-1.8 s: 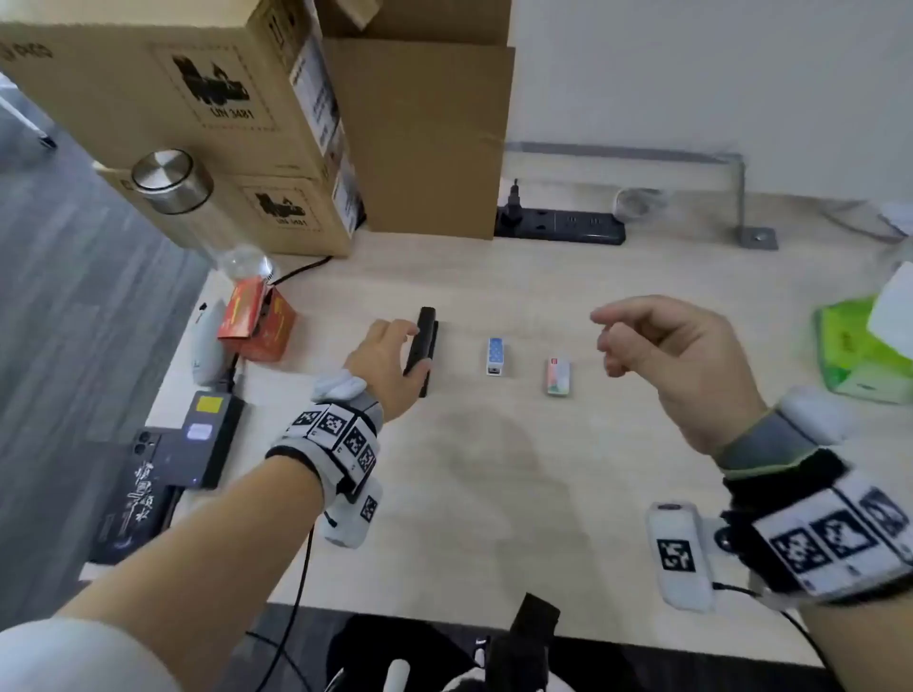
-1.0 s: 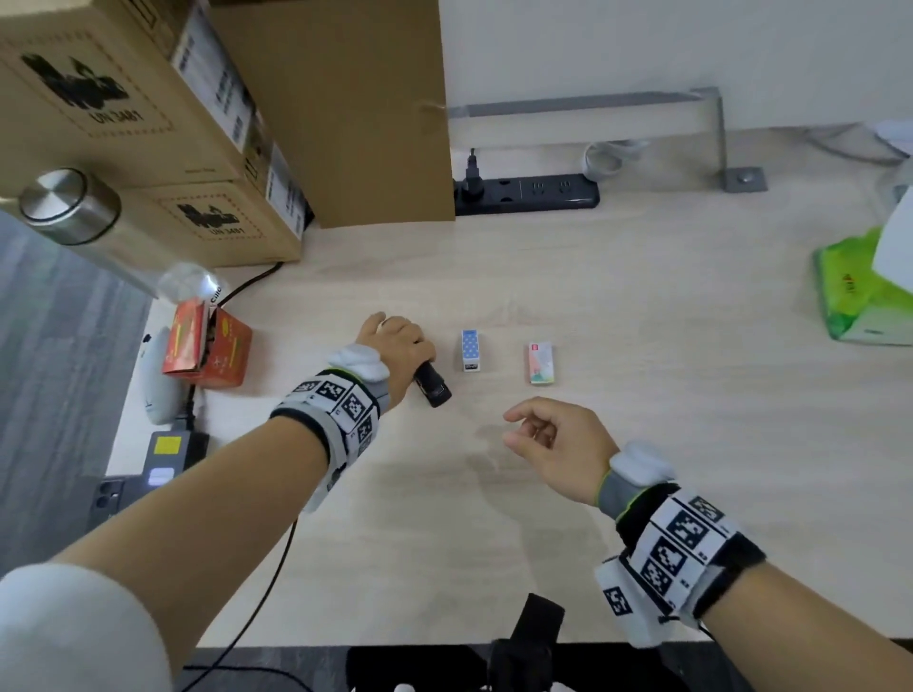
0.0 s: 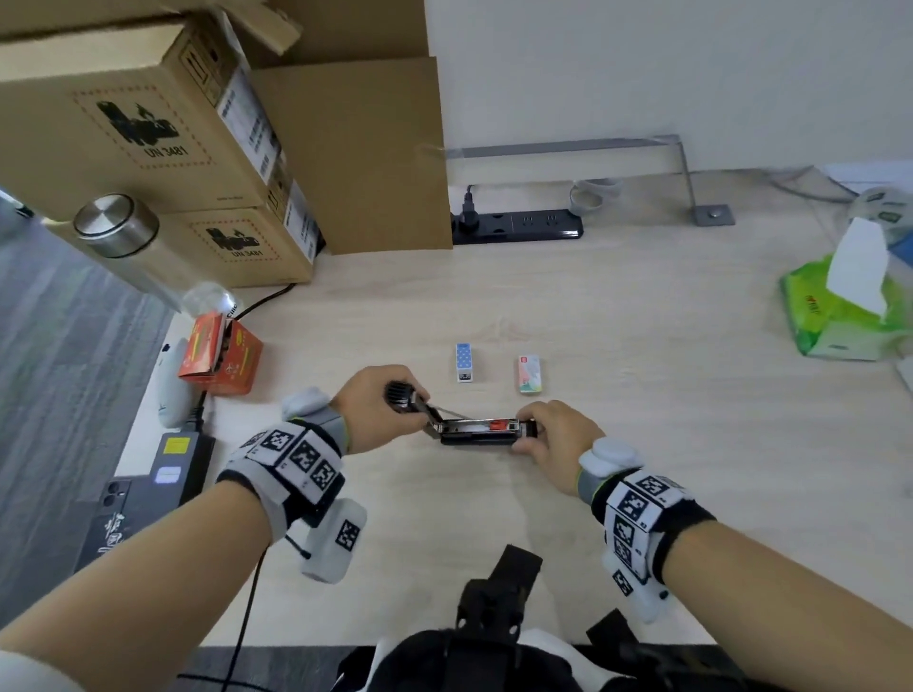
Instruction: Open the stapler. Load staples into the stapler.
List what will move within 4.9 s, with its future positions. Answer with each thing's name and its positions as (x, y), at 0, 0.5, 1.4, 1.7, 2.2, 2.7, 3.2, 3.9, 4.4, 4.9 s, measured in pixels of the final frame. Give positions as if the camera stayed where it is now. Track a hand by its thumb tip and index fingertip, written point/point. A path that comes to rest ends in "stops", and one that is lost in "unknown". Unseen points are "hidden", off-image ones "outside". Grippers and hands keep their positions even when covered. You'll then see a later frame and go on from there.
black stapler: (464, 427) (441, 436) stops
pastel staple box: (529, 374) (529, 374) (529, 374) (525, 371) (500, 417) (487, 464) (478, 475) (492, 489) stops
left hand: (420, 418)/(426, 404) (383, 445)/(382, 433) (446, 448)/(446, 426) (447, 443)/(447, 424) (467, 429)/(453, 418) (475, 461)/(455, 457) (455, 471)/(450, 488) (480, 501)/(481, 472) stops
right hand: (514, 439)/(518, 417) (513, 449)/(515, 427) (507, 403)/(539, 370) (507, 390)/(543, 369) (512, 437)/(510, 411) (501, 483)/(503, 454) (502, 491)/(504, 464) (514, 500)/(518, 479) (505, 493)/(512, 491) (515, 484)/(518, 491)

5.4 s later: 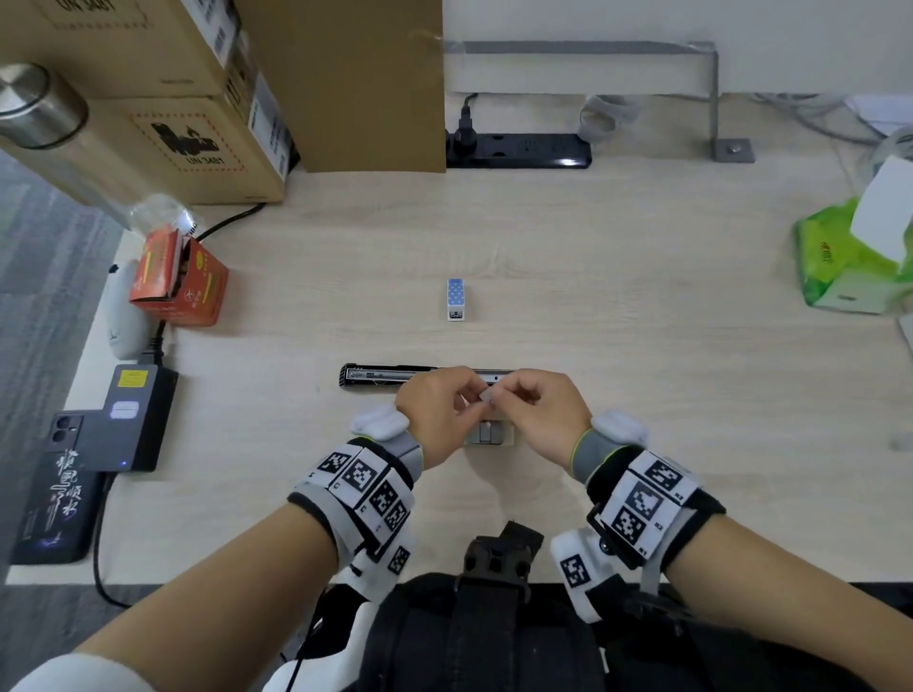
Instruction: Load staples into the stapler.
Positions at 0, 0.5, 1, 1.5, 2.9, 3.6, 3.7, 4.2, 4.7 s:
black stapler: (421, 374) (439, 379) (437, 377) (437, 377) (430, 378) (430, 378) (430, 378) (430, 378) (443, 379)
pastel staple box: (485, 432) (485, 432) (485, 432) (485, 432) (467, 433) stops
strip of staples: (486, 395) (475, 381) (474, 375) (467, 378) (482, 379) (482, 379) hidden hidden hidden
strip of staples: hidden hidden hidden hidden hidden hidden (489, 400) (486, 371) (470, 378)
left hand: (488, 404)/(487, 397) (469, 397)/(464, 378) (458, 381)/(457, 362) (458, 380)/(458, 367) (473, 448)/(471, 422) (477, 443)/(474, 411) (483, 426)/(481, 397) (477, 368)/(470, 355) (462, 380)/(463, 370)
right hand: (491, 391)/(490, 401) (488, 390)/(486, 385) (482, 383)/(482, 377) (478, 386)/(477, 371) (491, 429)/(481, 424) (489, 428)/(490, 429) (496, 406)/(499, 404) (487, 371)/(489, 365) (487, 375)/(489, 373)

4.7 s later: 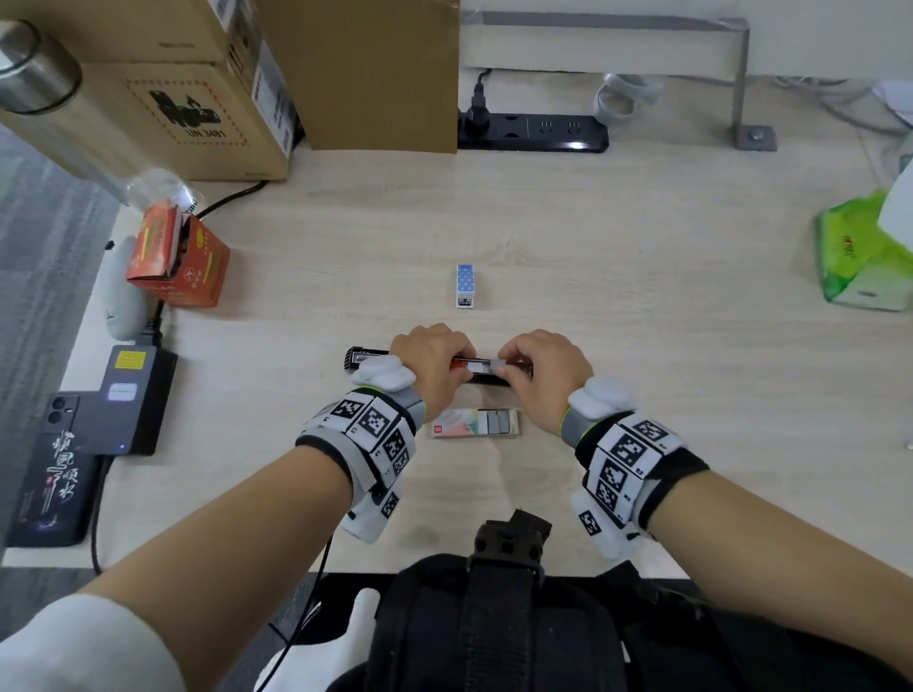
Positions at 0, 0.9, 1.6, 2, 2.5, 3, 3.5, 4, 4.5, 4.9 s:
strip of staples: hidden hidden hidden (509, 400) (510, 383) (515, 364) (514, 366) (516, 369) hidden hidden
left hand: (471, 369)/(472, 358) (472, 369)/(473, 356) (482, 441)/(478, 408) (500, 419)/(505, 397) (505, 383)/(505, 377) (477, 367)/(480, 352) (476, 365)/(481, 355) (474, 364)/(481, 353) (403, 385)/(399, 337) (372, 365)/(376, 344)
right hand: (498, 363)/(500, 362) (499, 377)/(500, 370) (500, 425)/(503, 431) (513, 411)/(515, 423) (510, 390)/(507, 382) (518, 367)/(517, 362) (516, 370)/(513, 366) (519, 382)/(512, 372) (529, 381)/(525, 363) (531, 380)/(527, 366)

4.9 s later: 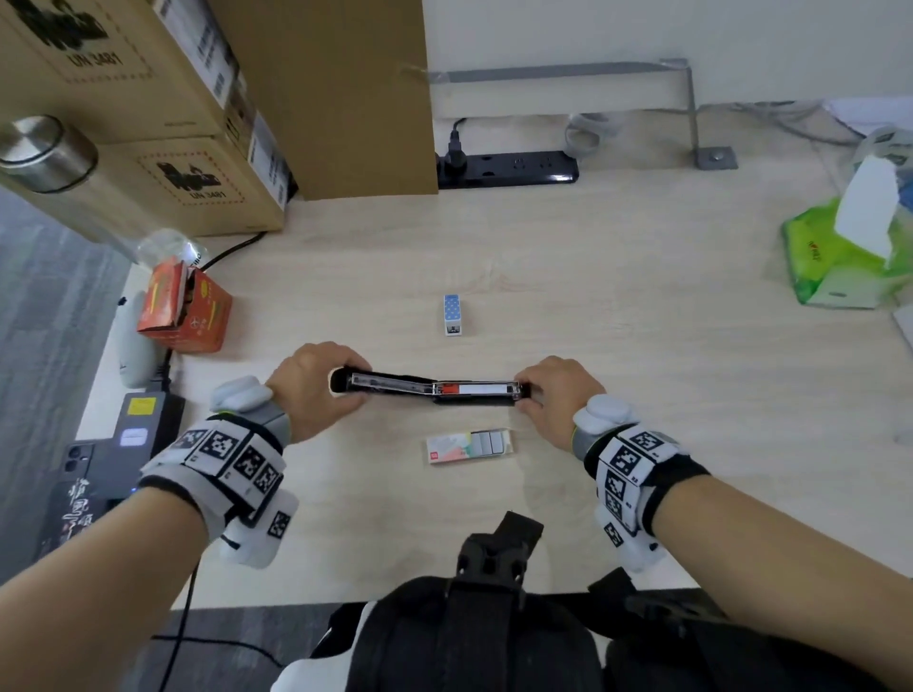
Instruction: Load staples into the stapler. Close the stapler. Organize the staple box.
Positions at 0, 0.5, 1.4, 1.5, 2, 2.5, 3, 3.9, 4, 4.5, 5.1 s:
black stapler: (432, 388) (487, 382) (509, 389) (510, 389) (466, 383) (370, 318) stops
small blue and white stapler: (452, 314) (452, 314) (452, 314) (452, 314) (452, 314) (452, 314) (452, 314) (458, 366) (462, 375) (488, 374) (467, 390)
left hand: (366, 396)/(369, 376) (485, 389)/(488, 368) (503, 395)/(501, 382) (503, 394)/(499, 383) (435, 368)/(465, 365) (335, 325)/(360, 329) (342, 329)/(380, 315) (461, 375)/(454, 366) (469, 387)/(460, 378) (492, 386)/(483, 379) (449, 404)/(452, 386)
right hand: (520, 400)/(516, 387) (524, 399)/(520, 382) (525, 406)/(522, 384) (525, 406)/(522, 383) (522, 417)/(530, 395) (521, 415)/(535, 401) (520, 417)/(537, 401) (514, 407)/(530, 398) (504, 385)/(517, 389) (513, 361)/(491, 385) (508, 383)/(496, 383)

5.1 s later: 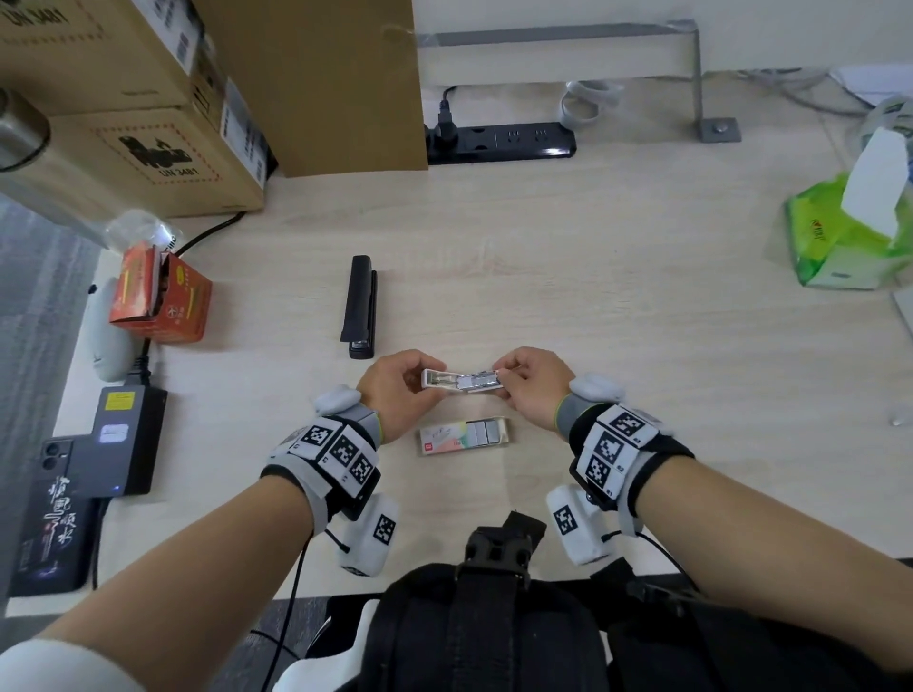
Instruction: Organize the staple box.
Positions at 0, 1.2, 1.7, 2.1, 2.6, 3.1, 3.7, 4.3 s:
left hand: (443, 392)/(446, 373) (463, 453)/(463, 423) (462, 448)/(468, 422) (463, 447)/(467, 421) (488, 430)/(479, 394) (458, 398)/(448, 354) (439, 391)/(439, 372) (483, 390)/(475, 369)
right hand: (503, 369)/(491, 369) (512, 418)/(504, 405) (473, 434)/(471, 425) (471, 433)/(474, 426) (487, 390)/(495, 386) (495, 377)/(495, 369) (488, 387)/(487, 377) (501, 382)/(492, 378)

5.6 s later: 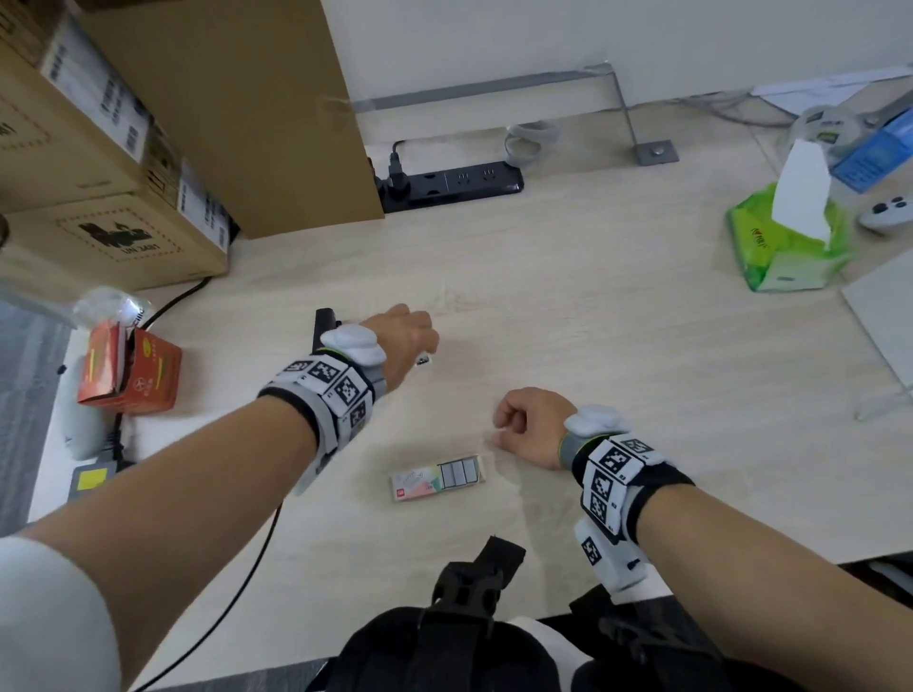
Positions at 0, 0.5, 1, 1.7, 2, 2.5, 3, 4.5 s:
pastel staple box: (437, 478) (437, 478) (437, 478) (454, 463) (459, 457) (449, 449) (445, 444) (472, 348)
left hand: (409, 351)/(434, 348) (397, 346)/(428, 342) (435, 438)/(430, 400) (445, 480)/(440, 452) (449, 475)/(445, 449) (452, 467)/(440, 445) (454, 455)/(453, 427) (415, 461)/(406, 396)
right hand: (489, 437)/(499, 427) (486, 437)/(499, 427) (488, 434)/(499, 429) (484, 450)/(489, 443) (508, 430)/(488, 429) (480, 436)/(469, 410) (462, 441)/(465, 422) (478, 352)/(490, 351)

